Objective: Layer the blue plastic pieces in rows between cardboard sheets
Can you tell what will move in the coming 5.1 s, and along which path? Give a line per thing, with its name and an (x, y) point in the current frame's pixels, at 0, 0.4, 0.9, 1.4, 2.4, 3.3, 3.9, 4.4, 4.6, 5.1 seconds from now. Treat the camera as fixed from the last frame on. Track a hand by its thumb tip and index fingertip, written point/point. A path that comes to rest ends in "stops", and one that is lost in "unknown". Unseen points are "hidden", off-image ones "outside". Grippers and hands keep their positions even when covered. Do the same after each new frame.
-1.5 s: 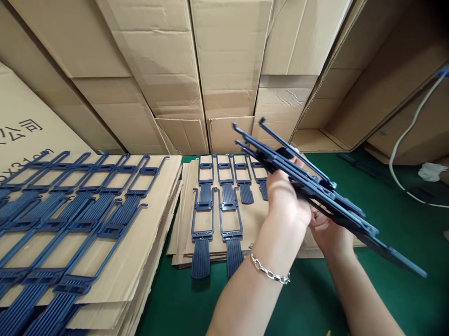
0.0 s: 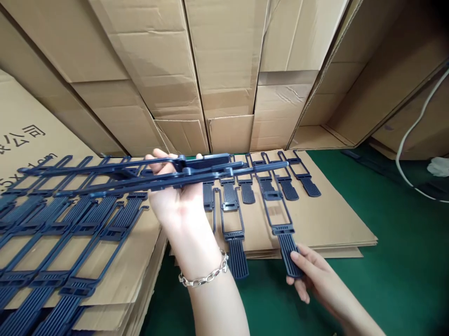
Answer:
bunch of blue plastic pieces: (172, 174) (169, 178) (177, 176) (163, 181) (166, 178) (251, 185) (235, 175) (180, 181) (184, 183) (186, 182)
blue plastic piece: (281, 224) (270, 235) (273, 242) (268, 236) (259, 230) stops
blue plastic piece: hidden hidden hidden hidden hidden hidden (347, 188) (297, 231) (296, 233) (300, 226)
left hand: (163, 161)/(150, 161) (168, 167)/(146, 161) (168, 162)/(156, 159) (144, 169)/(142, 167) (158, 165)/(152, 160) (280, 164)/(290, 139) (248, 144)/(259, 125) (164, 160)/(152, 150) (176, 154)/(158, 152) (171, 155)/(160, 156)
right hand: (290, 249)/(279, 248) (280, 263)/(273, 254) (281, 273)/(277, 263) (276, 280)/(284, 249) (269, 270)/(273, 247) (282, 228)/(275, 197) (345, 224)/(325, 222) (311, 257)/(305, 245) (306, 259)/(304, 249) (312, 250)/(304, 242)

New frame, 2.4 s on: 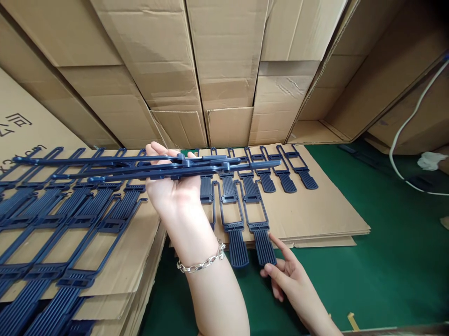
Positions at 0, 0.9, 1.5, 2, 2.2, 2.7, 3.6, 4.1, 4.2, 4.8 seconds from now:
bunch of blue plastic pieces: (165, 168) (253, 174) (237, 164) (180, 171) (184, 172) (186, 171) (190, 167) (196, 166) (197, 165) (209, 166)
blue plastic piece: hidden hidden (347, 178) (295, 221) (294, 224) (297, 217) (281, 214) stops
left hand: (156, 154)/(150, 149) (283, 152)/(293, 127) (251, 131)/(262, 113) (162, 149)/(150, 137) (175, 142)/(157, 138) (170, 143)/(159, 143) (177, 142)/(166, 148) (186, 145)/(175, 144) (188, 145)/(176, 143) (221, 133)/(220, 128)
right hand: (268, 259)/(271, 238) (282, 217)/(275, 188) (343, 212)/(323, 212) (308, 245)/(302, 235) (303, 248)/(301, 239) (309, 239)/(301, 232) (291, 238)/(296, 222) (288, 242)/(291, 223) (287, 243)/(289, 224) (306, 244)/(305, 229)

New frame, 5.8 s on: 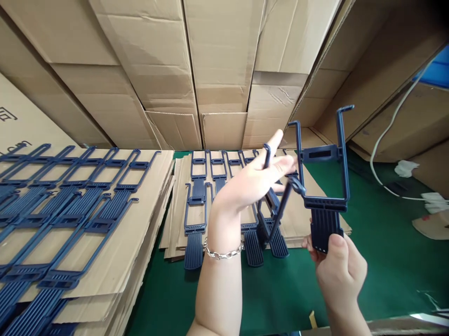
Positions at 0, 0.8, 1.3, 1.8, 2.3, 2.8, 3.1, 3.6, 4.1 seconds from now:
blue plastic piece: (324, 191) (298, 221) (299, 225) (295, 223) (293, 220) stops
blue plastic piece: (278, 196) (219, 160) (220, 160) (219, 162) (241, 173) (265, 172) (286, 183) (338, 210) (321, 213)
left hand: (292, 154)/(286, 131) (162, 149)/(177, 144) (162, 148)/(176, 144) (161, 140)/(182, 137) (193, 138)/(207, 132) (212, 132)/(221, 128) (259, 135)/(269, 130) (297, 144)/(299, 141) (214, 149)/(210, 143)
right hand: (332, 237)/(311, 238) (318, 245)/(318, 271) (308, 253)/(307, 254) (305, 249)/(321, 236) (302, 246)/(322, 233) (305, 240)/(326, 229) (332, 246)/(325, 237) (349, 243)/(348, 263) (335, 233)/(335, 246)

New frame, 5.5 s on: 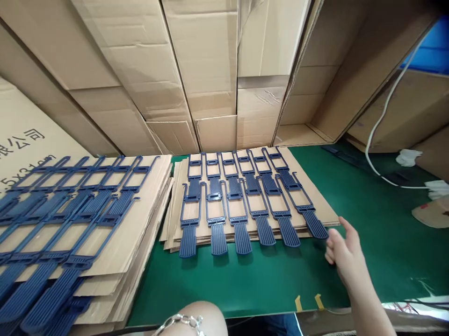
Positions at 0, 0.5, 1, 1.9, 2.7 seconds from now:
blue plastic piece: (216, 217) (216, 217) (216, 217) (219, 219) (235, 229)
blue plastic piece: (238, 215) (238, 215) (238, 215) (242, 217) (258, 226)
blue plastic piece: (258, 209) (258, 209) (258, 209) (262, 213) (279, 218)
blue plastic piece: (280, 210) (280, 210) (280, 210) (284, 213) (301, 215)
blue plastic piece: (302, 203) (302, 203) (302, 203) (306, 204) (320, 204)
flat cardboard sheet: (249, 191) (249, 191) (255, 193) (256, 192) (267, 193)
right hand: (319, 231)/(339, 219) (308, 184)/(315, 191) (309, 185)/(313, 190) (316, 189)/(312, 184) (323, 192)/(321, 191)

